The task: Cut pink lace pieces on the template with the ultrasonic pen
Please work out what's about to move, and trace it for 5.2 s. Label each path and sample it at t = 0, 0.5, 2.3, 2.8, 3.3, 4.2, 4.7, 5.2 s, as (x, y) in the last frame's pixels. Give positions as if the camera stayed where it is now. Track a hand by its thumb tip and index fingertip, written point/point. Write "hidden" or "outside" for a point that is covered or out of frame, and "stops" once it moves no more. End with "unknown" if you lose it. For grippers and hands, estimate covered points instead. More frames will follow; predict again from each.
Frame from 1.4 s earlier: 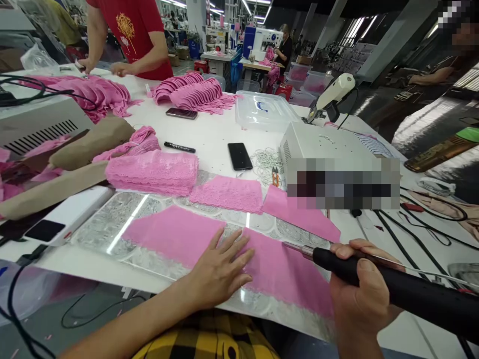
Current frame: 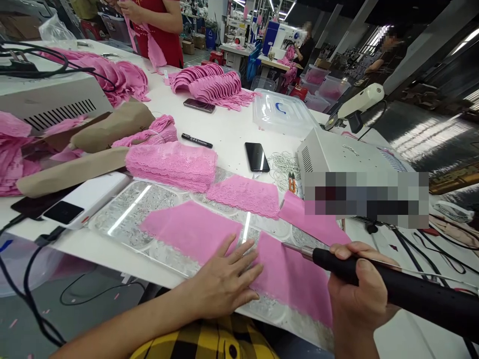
black ultrasonic pen: (389, 285) (353, 278) hidden (381, 322) (381, 322) hidden hidden hidden
layered pink lace piece: (292, 274) (292, 274) (295, 273) (284, 271) (208, 240) (197, 241) (199, 244) (172, 145)
layered pink lace piece: (193, 230) (193, 230) (193, 230) (193, 230) (193, 230) (197, 244) (199, 246) (185, 149)
left hand: (261, 298)/(264, 267) (253, 317)/(258, 286) (326, 338)/(319, 329) (334, 291)/(327, 285) (179, 210)/(174, 214) (151, 228)/(154, 228) (151, 237)/(150, 238) unknown
right hand: (356, 261)/(361, 258) (334, 263)/(337, 256) unknown

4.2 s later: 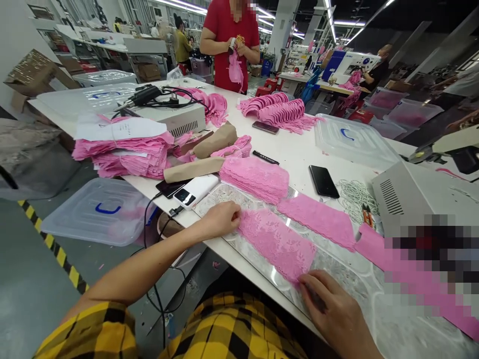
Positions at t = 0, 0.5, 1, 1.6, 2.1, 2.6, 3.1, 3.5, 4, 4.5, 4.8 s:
layered pink lace piece: (277, 242) (278, 246) (279, 160) (257, 168) stops
layered pink lace piece: (275, 245) (277, 248) (278, 162) (262, 176) hidden hidden hidden hidden hidden hidden hidden
sheer pink lace piece: hidden hidden hidden hidden (321, 211) (316, 210) (281, 235) (279, 242) stops
sheer pink lace piece: hidden hidden hidden hidden hidden hidden hidden (317, 212) (321, 213) (325, 218) (325, 218)

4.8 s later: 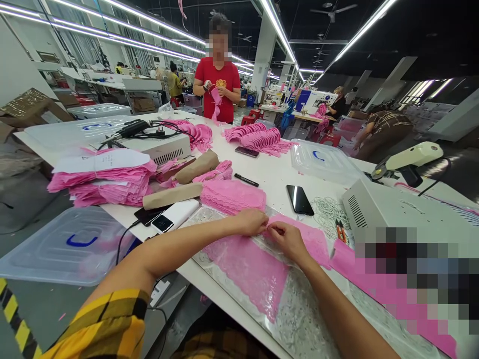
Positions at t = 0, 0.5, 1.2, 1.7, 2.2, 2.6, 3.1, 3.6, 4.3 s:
sheer pink lace piece: (301, 237) (296, 228) (368, 310) (360, 331) (359, 335) stops
plain pink fabric piece: hidden hidden hidden hidden (399, 289) (399, 289) (390, 283) (391, 282) (369, 296)
left hand: (265, 228)/(262, 229) (301, 247)/(288, 240) (320, 305)/(319, 303) (318, 317)/(318, 313) (346, 268)/(343, 261) (345, 269)/(342, 261) (343, 269)/(341, 261) (346, 269)/(344, 261) (333, 269)/(330, 274)
right hand: (269, 228)/(267, 232) (299, 213)/(299, 219) (430, 354)/outside outside outside (447, 356)/(434, 348) (392, 311)/(381, 301) (371, 288)/(364, 284) (397, 322)/(386, 314)

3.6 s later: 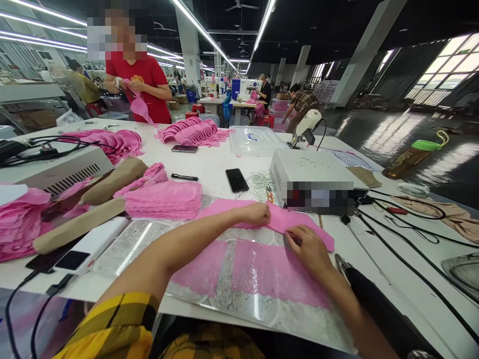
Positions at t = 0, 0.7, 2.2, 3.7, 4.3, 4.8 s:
plain pink fabric piece: (298, 223) (282, 240) (274, 268) (282, 274) stops
plain pink fabric piece: hidden hidden (298, 227) (196, 264) stops
left hand: (273, 227)/(273, 221) (258, 232)/(256, 237) (247, 282)/(245, 286) (173, 266)/(180, 258) (146, 267)/(153, 260) (178, 268)/(186, 251)
right hand: (287, 234)/(285, 233) (302, 250)/(297, 248) (306, 296)/(297, 294) (225, 267)/(230, 274) (228, 247)/(226, 251) (217, 270)/(208, 269)

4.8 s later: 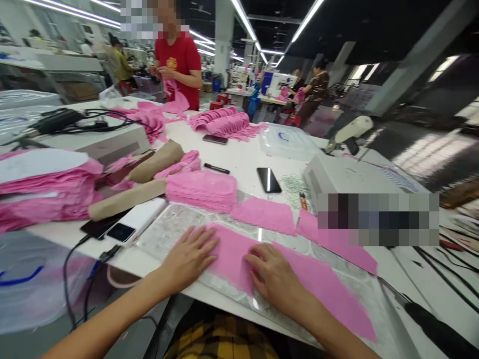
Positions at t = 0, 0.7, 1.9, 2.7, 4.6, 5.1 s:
black ultrasonic pen: (434, 330) (434, 330) outside outside hidden hidden
plain pink fabric piece: (228, 255) (220, 242) stops
left hand: (215, 256)/(221, 241) (297, 285)/(310, 285) (320, 298)/(338, 288) (336, 309)/(353, 303) (332, 300)/(350, 295) (259, 274)/(284, 284)
right hand: (254, 267)/(244, 264) (364, 315)/(355, 300) (421, 335)/outside outside unknown

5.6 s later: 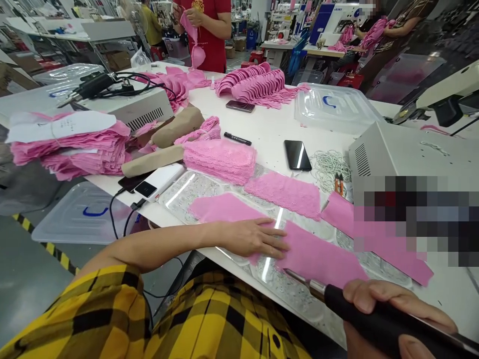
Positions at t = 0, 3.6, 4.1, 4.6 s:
left hand: (264, 250)/(283, 262) (205, 221)/(216, 215) (191, 212)/(208, 213) (183, 209)/(201, 211)

